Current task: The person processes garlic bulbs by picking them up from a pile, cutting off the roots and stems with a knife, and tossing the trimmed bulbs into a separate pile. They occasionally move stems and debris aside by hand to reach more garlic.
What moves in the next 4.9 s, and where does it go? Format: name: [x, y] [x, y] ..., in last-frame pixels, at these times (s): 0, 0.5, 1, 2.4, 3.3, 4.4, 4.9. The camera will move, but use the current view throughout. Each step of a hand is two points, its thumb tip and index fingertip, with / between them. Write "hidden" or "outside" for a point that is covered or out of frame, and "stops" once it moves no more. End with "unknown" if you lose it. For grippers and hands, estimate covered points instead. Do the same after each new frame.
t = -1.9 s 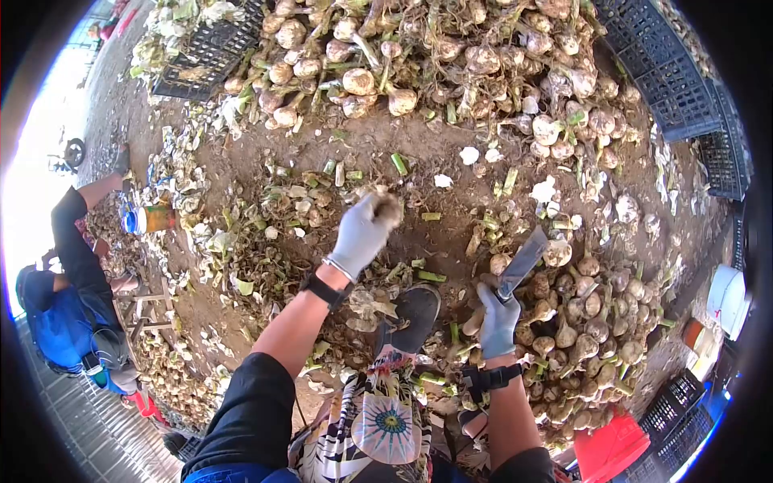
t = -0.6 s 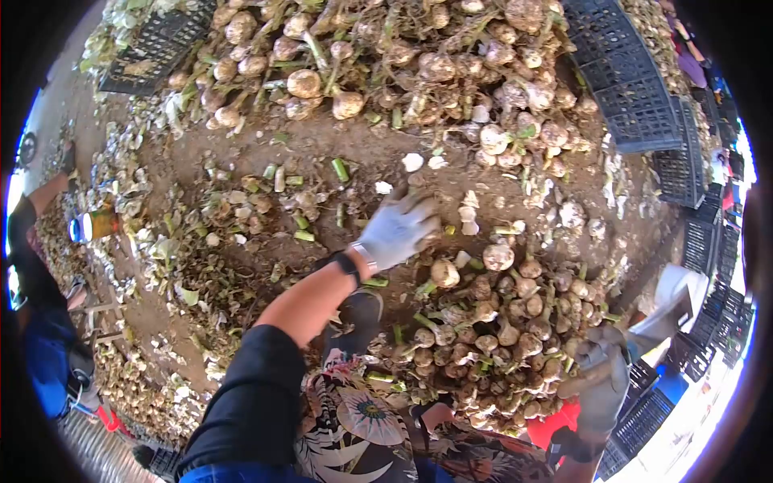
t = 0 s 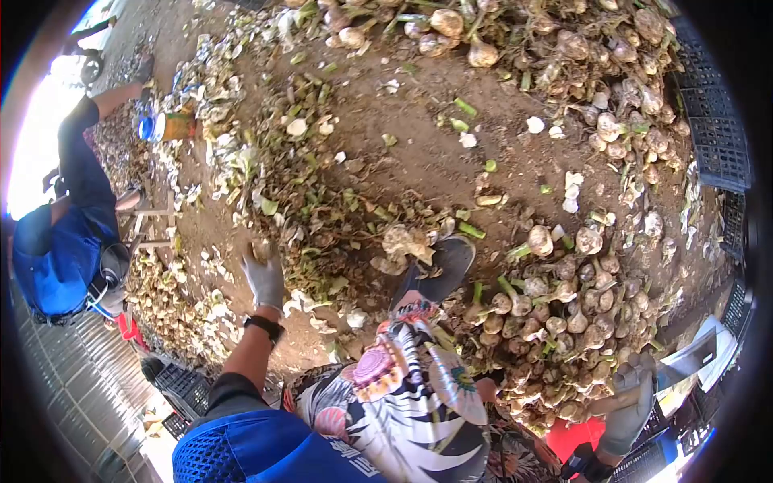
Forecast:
cleaver knife: [672, 368] [657, 397] [659, 336] [670, 432] [692, 292] hidden hidden
clump of garlic stems and peels: [257, 245] [277, 189] hidden hidden hidden hidden hidden
left hand: [273, 242]/[244, 239] [259, 185]/[293, 183] [402, 263]/[417, 250] [330, 298]/[328, 283] [314, 302]/[307, 298] [289, 191]/[288, 187] outside
right hand: [649, 374]/[643, 354] [629, 401]/[625, 377] [618, 370]/[624, 351] [620, 436]/[628, 417] [668, 302]/[658, 291] unknown

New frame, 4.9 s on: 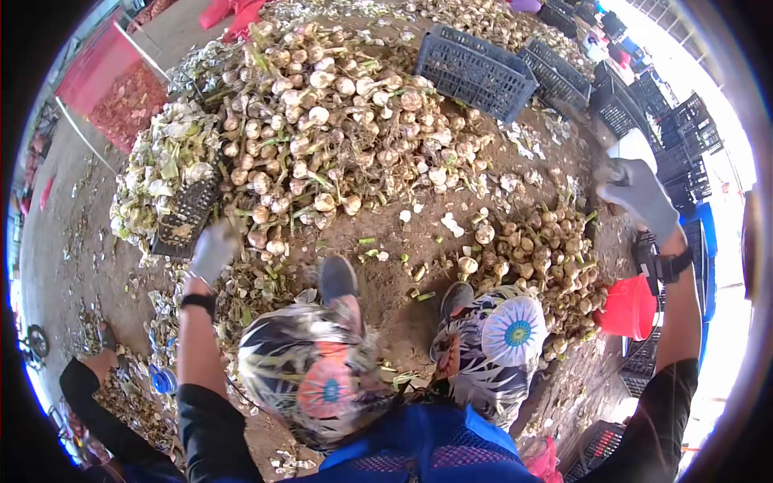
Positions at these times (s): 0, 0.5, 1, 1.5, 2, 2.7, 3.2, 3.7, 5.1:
cleaver knife: [585, 135] [485, 203] [492, 204] [444, 228] [441, 231] [434, 241] [457, 242] [454, 243] [457, 228]
garlic bulb with stem: hidden [460, 169] [461, 211] [445, 222] [443, 229] [434, 236] [447, 250] [557, 226] hidden
left hand: [236, 228]/[235, 232] [443, 178]/[458, 175] [463, 224]/[466, 207] [449, 240]/[444, 229] [442, 243]/[432, 221] [436, 252]/[423, 238] [449, 262]/[451, 244] [541, 236]/[557, 217] [458, 243]/[451, 230]
right hand: [601, 190]/[611, 190] [469, 220]/[469, 220] [472, 214]/[469, 213] [465, 247]/[465, 234] [467, 248]/[469, 240] [454, 254]/[455, 246] [458, 260]/[454, 258] [457, 267]/[456, 267] [477, 249]/[479, 241]

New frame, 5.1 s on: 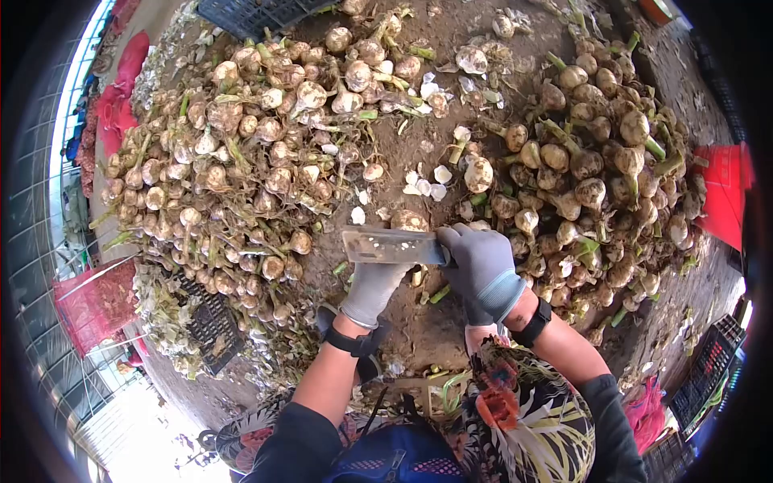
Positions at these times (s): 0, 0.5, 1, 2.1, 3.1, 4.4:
cleaver knife: [394, 248] [443, 215] hidden [389, 249] [461, 183] [442, 214]
garlic bulb with stem: [409, 223] [413, 254] [457, 238] hidden hidden hidden
garlic bulb with stem: hidden hidden hidden [345, 156] [350, 158] [407, 237]
left hand: [417, 257]/[402, 233] [429, 277]/[414, 237] [464, 278]/[469, 272] [396, 252]/[389, 217] [364, 170]/[347, 167] [423, 251]/[414, 220]
right hand: [448, 256]/[445, 244] [466, 251]/[468, 247] [461, 269]/[461, 261] [436, 249]/[435, 238] [444, 227]/[447, 224] [476, 244]/[473, 235]

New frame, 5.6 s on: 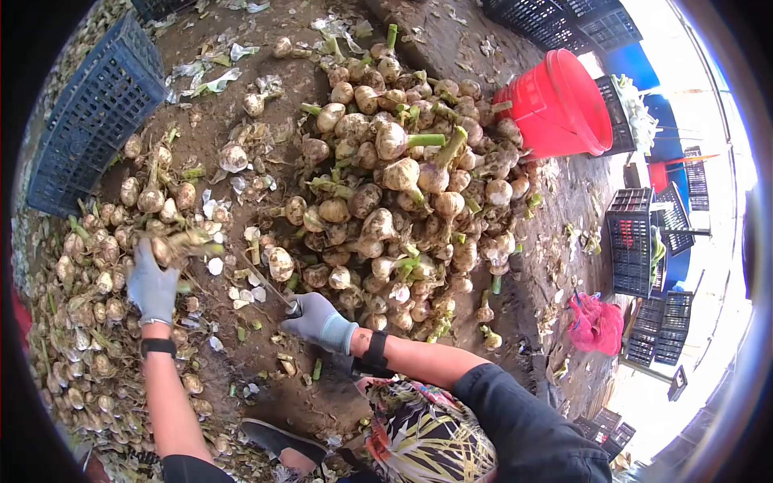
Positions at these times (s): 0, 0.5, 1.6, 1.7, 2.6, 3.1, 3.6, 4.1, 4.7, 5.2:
cleaver knife: [271, 284] [270, 278] [251, 329] [273, 305] [297, 285] [282, 261] [249, 369] [269, 311] [290, 287] [248, 356]
garlic bulb with stem: [162, 250] [222, 358] [243, 372] [257, 374] [442, 288] hidden hidden hidden hidden hidden
garlic bulb with stem: hidden hidden hidden hidden [243, 289] [258, 332] [249, 343] [264, 369] hidden hidden
garlic bulb with stem: hidden hidden hidden hidden hidden hidden [191, 332] [191, 332] [187, 330] [230, 350]
left hand: [166, 263]/[147, 236] [246, 356]/[214, 349] [262, 380]/[238, 359] [268, 382]/[238, 361] [266, 313]/[263, 289] [263, 344]/[238, 322] [262, 368]/[233, 343] [281, 374]/[269, 361] [228, 322]/[198, 321] [256, 366]/[242, 347]
right hand: [281, 325]/[287, 318] [276, 326]/[276, 314] [292, 338]/[290, 332] [285, 340]/[287, 332] [303, 328]/[301, 325] [268, 319]/[263, 305] [290, 354]/[270, 341] [289, 349]/[283, 336] [302, 331]/[299, 325] [289, 347]/[276, 337]

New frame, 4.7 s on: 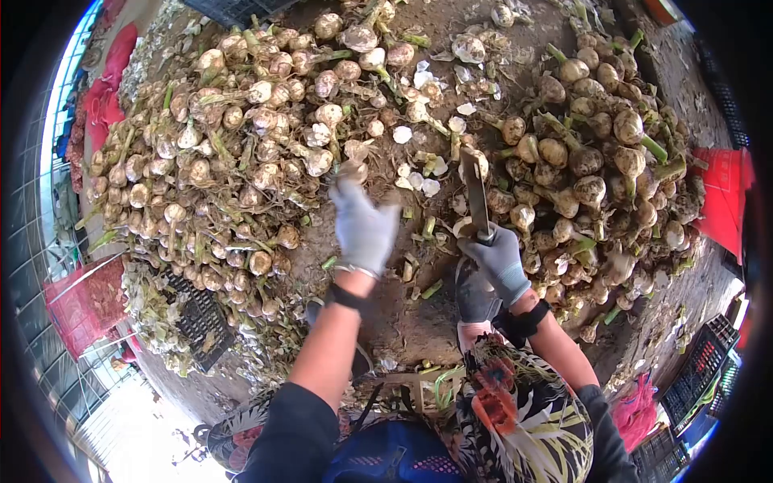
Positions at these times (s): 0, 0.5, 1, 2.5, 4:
cleaver knife: [476, 196] [393, 237] [381, 248] [531, 147] hidden
garlic bulb with stem: [351, 173] [394, 219] [398, 226] hidden hidden
garlic bulb with stem: hidden hidden hidden [431, 138] [508, 169]
left hand: [391, 192]/[356, 174] [397, 252]/[393, 225] [405, 263]/[386, 227] [444, 150]/[436, 133] [502, 220]/[522, 183]
right hand: [461, 244]/[460, 237] [444, 252]/[438, 235] [432, 254]/[432, 244] [488, 186]/[489, 177] [455, 250]/[455, 237]

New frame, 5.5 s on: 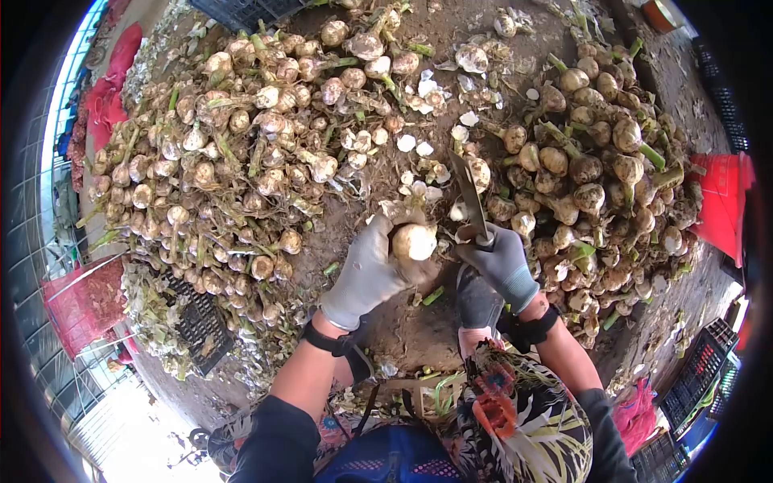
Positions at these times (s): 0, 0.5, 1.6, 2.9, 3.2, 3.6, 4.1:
cleaver knife: [470, 199] [438, 217] [425, 212] [446, 204] [415, 245] [426, 236] [487, 173]
garlic bulb with stem: [413, 244] [616, 316] hidden hidden hidden hidden hidden
garlic bulb with stem: hidden hidden [412, 230] [408, 276] [410, 292] [580, 307] hidden
left hand: [437, 263]/[423, 224] [577, 331]/[588, 279] [421, 233]/[409, 206] [404, 291]/[408, 247] [420, 286]/[397, 284] [539, 337]/[557, 320] [362, 93]/[342, 79]
right hand: [462, 246]/[464, 231] [429, 269]/[431, 262] [450, 237]/[452, 209] [444, 258]/[448, 248] [433, 274]/[432, 263] [432, 278]/[431, 271] [470, 223]/[468, 215]

